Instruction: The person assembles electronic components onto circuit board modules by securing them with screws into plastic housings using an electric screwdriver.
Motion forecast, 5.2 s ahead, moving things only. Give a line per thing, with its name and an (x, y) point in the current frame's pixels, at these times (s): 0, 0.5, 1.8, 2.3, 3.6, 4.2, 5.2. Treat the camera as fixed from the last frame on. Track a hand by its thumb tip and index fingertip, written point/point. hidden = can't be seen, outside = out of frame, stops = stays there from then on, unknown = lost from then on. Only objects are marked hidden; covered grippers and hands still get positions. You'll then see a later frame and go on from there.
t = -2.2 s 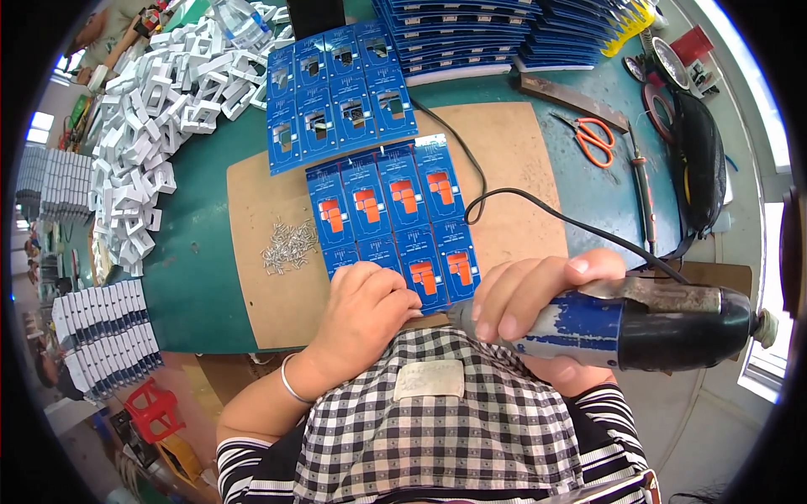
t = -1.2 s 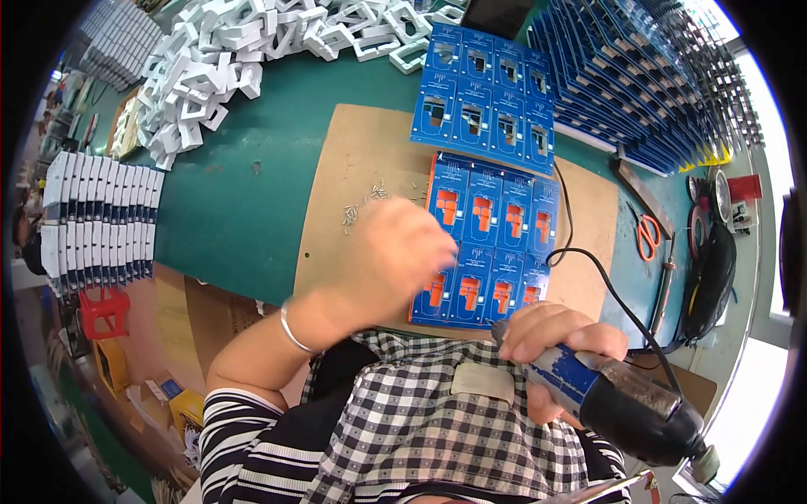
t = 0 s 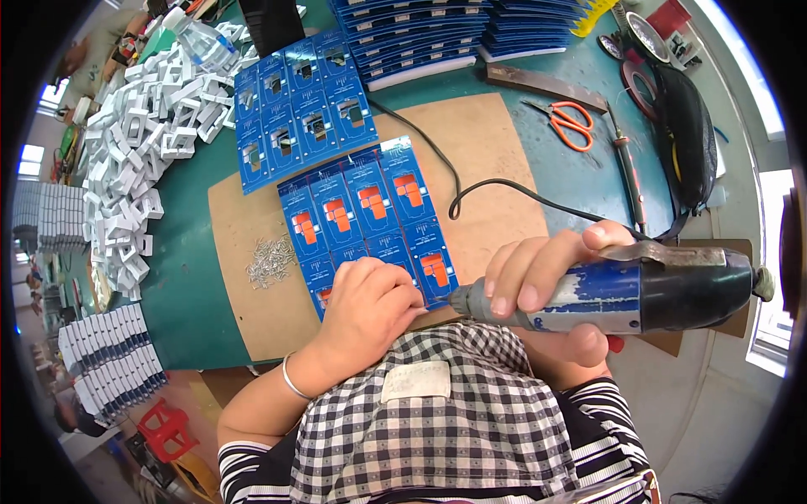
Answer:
blue and black electric screwdriver: (618, 294) (602, 327) (514, 373) (532, 212) (625, 321) (597, 332) (587, 345)
left hand: (414, 312)/(416, 305) (417, 309)/(417, 299) (389, 290)/(384, 280) (280, 228)/(282, 224) (415, 305)/(424, 294) (422, 307)/(427, 296) (425, 306)/(429, 296)
right hand: (590, 353)/(597, 204) (510, 385)/(550, 264) (427, 392)/(440, 315) (504, 256)/(503, 172) (564, 402)/(578, 245) (516, 402)/(530, 263) (507, 402)/(534, 266)

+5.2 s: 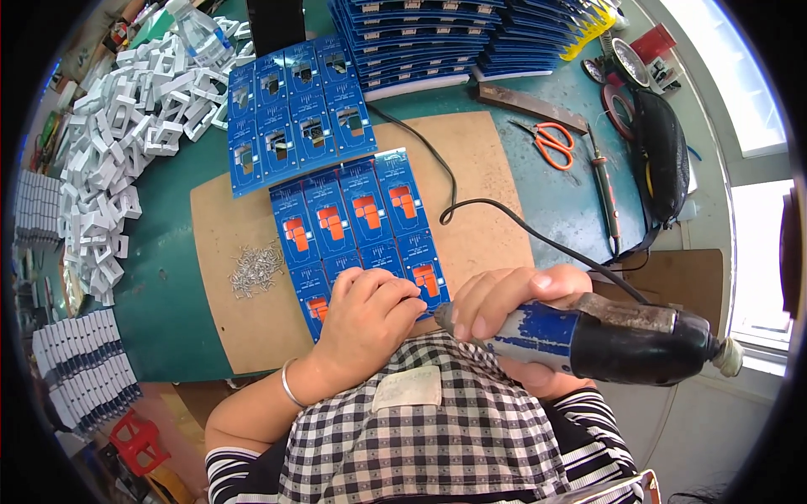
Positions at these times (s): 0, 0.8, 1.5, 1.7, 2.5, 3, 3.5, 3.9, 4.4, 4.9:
blue and black electric screwdriver: (586, 340) (542, 275) (623, 289) (620, 279) (634, 300) (624, 312) (603, 324) (579, 324) (598, 272) (545, 304)
left hand: (413, 316)/(418, 306) (256, 239)/(258, 230) (240, 255)/(239, 250) (359, 300)/(368, 292) (424, 307)/(434, 299) (422, 311)/(434, 300) (429, 309)/(437, 296) (347, 271)/(344, 260) (262, 247)/(263, 247) (264, 246)/(263, 246)
right hand: (514, 399)/(539, 273) (518, 337)/(498, 212) (596, 350)/(589, 225) (616, 319)/(591, 206) (590, 341)/(611, 235) (561, 365)/(592, 250) (526, 372)/(565, 262) (513, 381)/(544, 280) (601, 332)/(570, 198) (526, 374)/(510, 230)

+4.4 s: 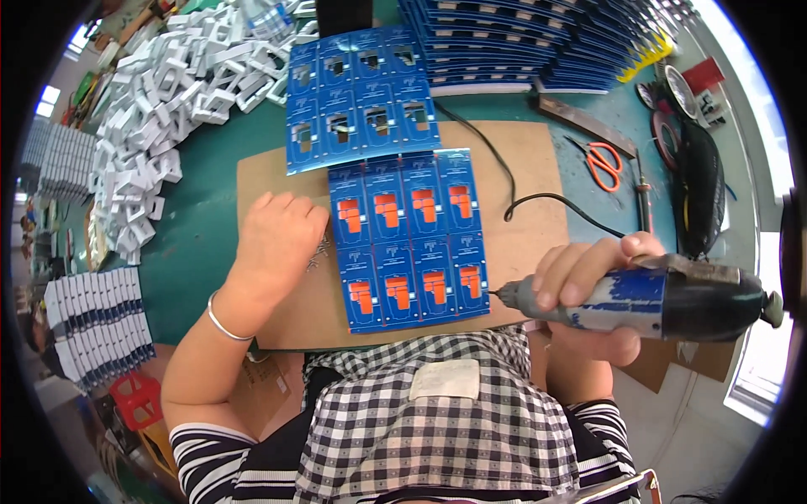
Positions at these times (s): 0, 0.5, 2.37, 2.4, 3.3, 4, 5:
blue and black electric screwdriver: (643, 301) (602, 324) (476, 296) (464, 302) (534, 259) (573, 263) (591, 271)
left hand: (309, 225)/(311, 226) (312, 224)/(312, 224) (371, 285)/(376, 268) (372, 286)/(377, 268) (309, 257)/(303, 243) (289, 236)/(286, 232) (382, 293)/(383, 287)
right hand: (635, 357)/(629, 228) (572, 386)/(581, 251) (374, 348)/(392, 229) (367, 352)/(384, 247) (522, 305)/(479, 158) (544, 324)/(518, 184) (532, 340)/(538, 198)

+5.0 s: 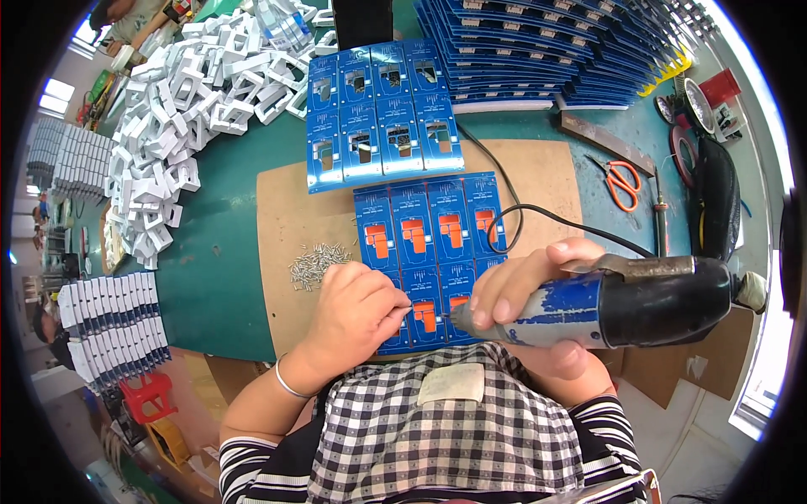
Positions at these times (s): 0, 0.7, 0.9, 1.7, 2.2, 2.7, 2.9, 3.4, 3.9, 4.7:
blue and black electric screwdriver: (603, 309) (539, 330) (511, 334) (564, 273) (628, 319) (634, 324) (627, 333) (588, 335) (576, 347) (580, 274)
left hand: (399, 310)/(401, 306) (401, 306)/(405, 297) (400, 305)/(401, 294) (349, 221)/(351, 218) (407, 306)/(418, 296) (431, 303)/(429, 299) (424, 305)/(426, 298) (426, 304)/(430, 294) (425, 306)/(431, 296) (350, 244)/(352, 238)
right hand: (543, 371)/(556, 234) (431, 386)/(454, 245) (410, 378)/(425, 275) (522, 320)/(504, 192) (583, 369)/(593, 232) (558, 374)/(594, 254) (541, 379)/(581, 248) (500, 381)/(527, 245) (460, 375)/(515, 288) (530, 331)/(518, 189)

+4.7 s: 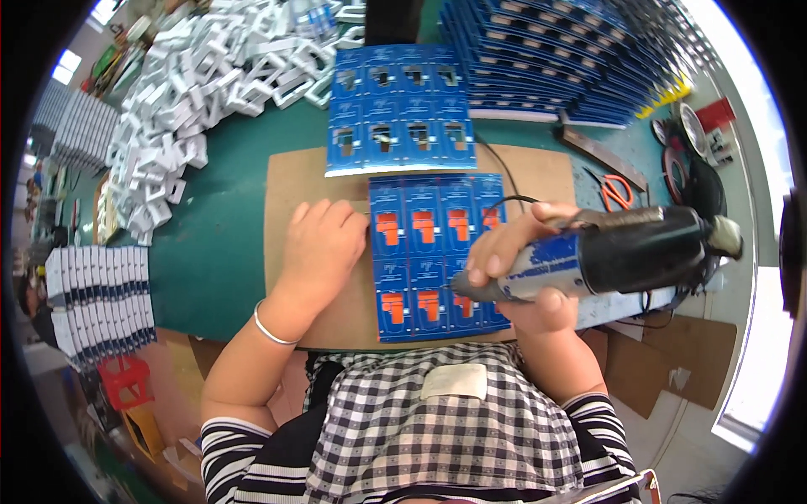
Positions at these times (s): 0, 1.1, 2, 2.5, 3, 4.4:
blue and black electric screwdriver: (589, 260) (643, 295) (604, 319) (581, 311) (580, 224) (653, 320)
left hand: (358, 233)/(361, 227) (431, 296)/(439, 286) (441, 299)/(447, 284) (407, 276)/(411, 263) (361, 221)/(362, 215) (454, 290)/(457, 280)
right hand: (545, 310)/(536, 185) (630, 324)/(611, 221) (516, 359)/(573, 247) (484, 341)/(523, 249) (565, 248)/(552, 175) (602, 346)/(638, 258)

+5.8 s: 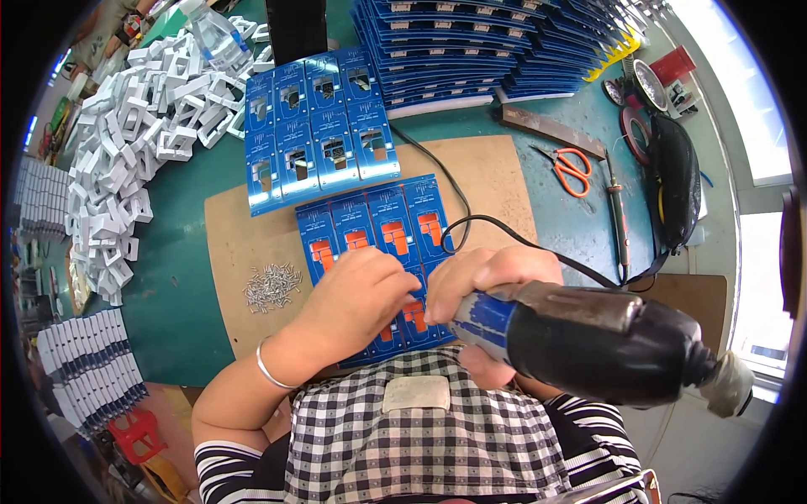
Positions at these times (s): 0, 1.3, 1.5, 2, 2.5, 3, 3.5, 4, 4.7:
blue and black electric screwdriver: (555, 336) (544, 204) (514, 177) (494, 187) (492, 139) (477, 122) (458, 270) (474, 144) (514, 161)
left hand: (404, 305)/(410, 291) (284, 284)/(282, 274) (275, 272)/(273, 265) (303, 273)/(306, 269) (307, 270)/(310, 264) (323, 275)/(322, 268) (323, 275)/(323, 268) (385, 308)/(385, 299) (309, 267)/(302, 259)
right hand: (441, 359)/(471, 279) (484, 219)/(510, 124) (466, 188)/(492, 104) (432, 207)/(466, 111) (465, 130)/(474, 83) (420, 149)/(434, 76) (374, 289)/(366, 188) (420, 171)/(435, 88) (512, 187)/(469, 78)

